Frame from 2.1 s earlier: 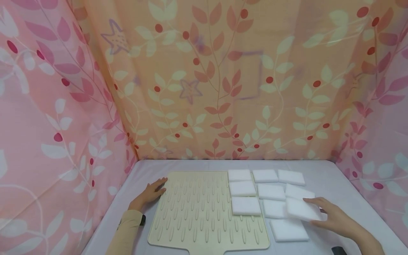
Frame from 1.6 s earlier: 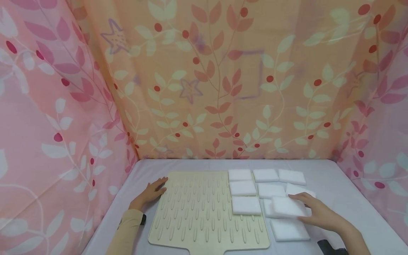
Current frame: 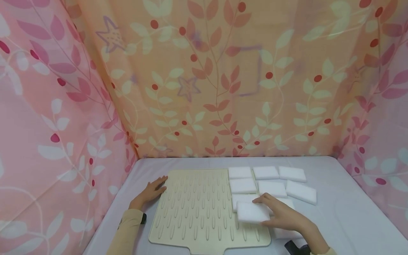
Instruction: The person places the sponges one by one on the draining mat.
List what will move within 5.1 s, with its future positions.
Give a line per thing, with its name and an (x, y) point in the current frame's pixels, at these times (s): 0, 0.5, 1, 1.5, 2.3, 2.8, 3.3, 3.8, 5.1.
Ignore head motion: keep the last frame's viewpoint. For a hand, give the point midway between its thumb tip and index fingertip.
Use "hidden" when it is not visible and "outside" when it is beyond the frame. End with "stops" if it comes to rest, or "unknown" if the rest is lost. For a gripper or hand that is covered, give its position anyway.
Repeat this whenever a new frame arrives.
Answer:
white rectangular sponge: (254, 213) (251, 220) (250, 222) stops
white rectangular sponge: (288, 232) (288, 232) (288, 232) (288, 232) (288, 232) (288, 232) (288, 226) (288, 226) (288, 221)
right hand: (257, 215) (254, 222) (252, 225) (253, 226) (275, 223) (287, 226) (292, 229) (293, 229) (297, 221)

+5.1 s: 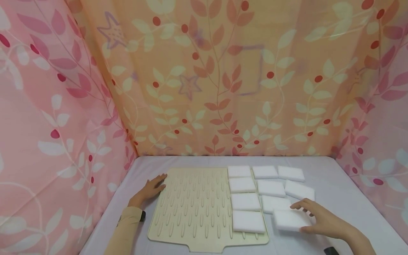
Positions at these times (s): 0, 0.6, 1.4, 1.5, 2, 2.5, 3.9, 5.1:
white rectangular sponge: (291, 220) (278, 206) (259, 194) (257, 194) (247, 187) (239, 185) (217, 174) (215, 173)
right hand: (296, 220) (283, 208) (261, 197) (259, 196) (250, 190) (242, 187) (220, 174) (217, 174)

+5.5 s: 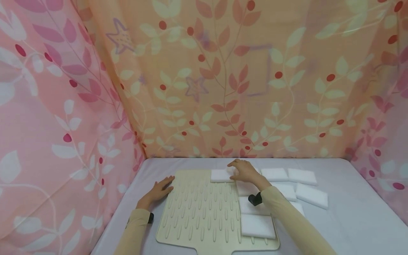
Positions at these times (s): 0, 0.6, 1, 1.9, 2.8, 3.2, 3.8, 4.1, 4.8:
right hand: (229, 173) (241, 171) (253, 170) (281, 173) (301, 177) (306, 179) (307, 178) (306, 176) (307, 174)

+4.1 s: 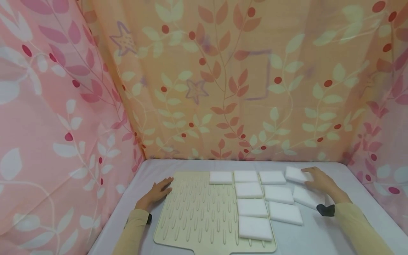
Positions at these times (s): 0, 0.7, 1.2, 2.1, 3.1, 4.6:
white rectangular sponge: (298, 176) (300, 173) (293, 170) (278, 170) (253, 171) (224, 183)
right hand: (304, 178) (305, 177) (298, 174) (282, 173) (257, 174) (228, 185)

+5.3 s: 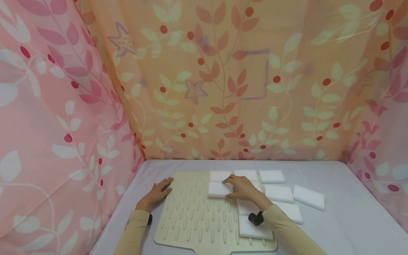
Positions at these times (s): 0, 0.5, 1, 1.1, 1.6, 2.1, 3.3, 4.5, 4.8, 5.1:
right hand: (223, 191) (222, 192) (225, 191) (227, 191) (235, 189) (244, 188) (279, 189) (312, 195) (316, 200) (317, 201)

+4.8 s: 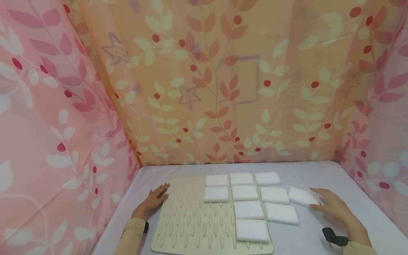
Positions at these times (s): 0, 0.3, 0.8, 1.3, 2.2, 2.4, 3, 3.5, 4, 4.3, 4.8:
white rectangular sponge: (304, 198) (304, 198) (306, 196) (306, 191) (290, 185) (284, 185) (264, 182) (250, 183) (239, 188) (230, 190) (220, 199)
right hand: (311, 200) (312, 201) (316, 200) (316, 197) (299, 191) (292, 190) (273, 186) (259, 186) (245, 189) (238, 192) (227, 200)

